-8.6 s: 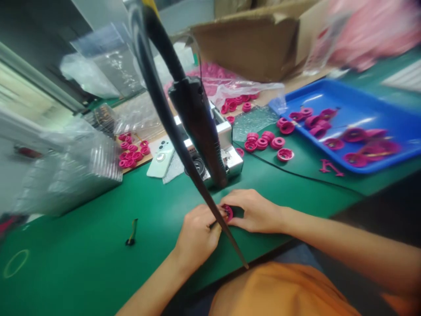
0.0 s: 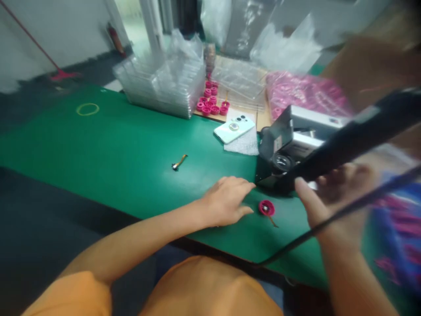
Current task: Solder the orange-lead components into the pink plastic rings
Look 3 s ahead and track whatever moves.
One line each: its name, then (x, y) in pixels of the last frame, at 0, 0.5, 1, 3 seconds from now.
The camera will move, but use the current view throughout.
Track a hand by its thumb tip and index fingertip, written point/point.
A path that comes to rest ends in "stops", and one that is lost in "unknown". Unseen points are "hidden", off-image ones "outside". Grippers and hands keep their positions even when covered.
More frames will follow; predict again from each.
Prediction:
black electric screwdriver: (342, 147) (380, 145) (380, 145) (377, 133)
pink plastic ring: (266, 208) (301, 211) (351, 216) hidden
orange-lead component: (178, 163) (201, 174) (225, 184) (267, 215)
right hand: (296, 179)/(325, 165) (300, 212)/(299, 209) (341, 213)/(341, 213) (308, 170)/(323, 157)

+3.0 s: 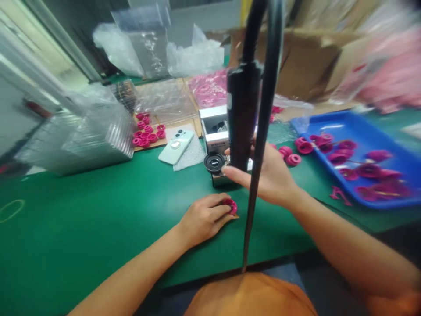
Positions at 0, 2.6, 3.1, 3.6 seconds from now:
black electric screwdriver: (242, 118) (278, 139) (258, 135) (234, 172)
left hand: (236, 215)/(234, 211) (235, 215)/(235, 215) (234, 215)/(233, 209) (235, 216)/(232, 201)
right hand: (223, 168)/(231, 148) (238, 133)/(263, 161) (214, 162)/(245, 165) (201, 189)/(221, 182)

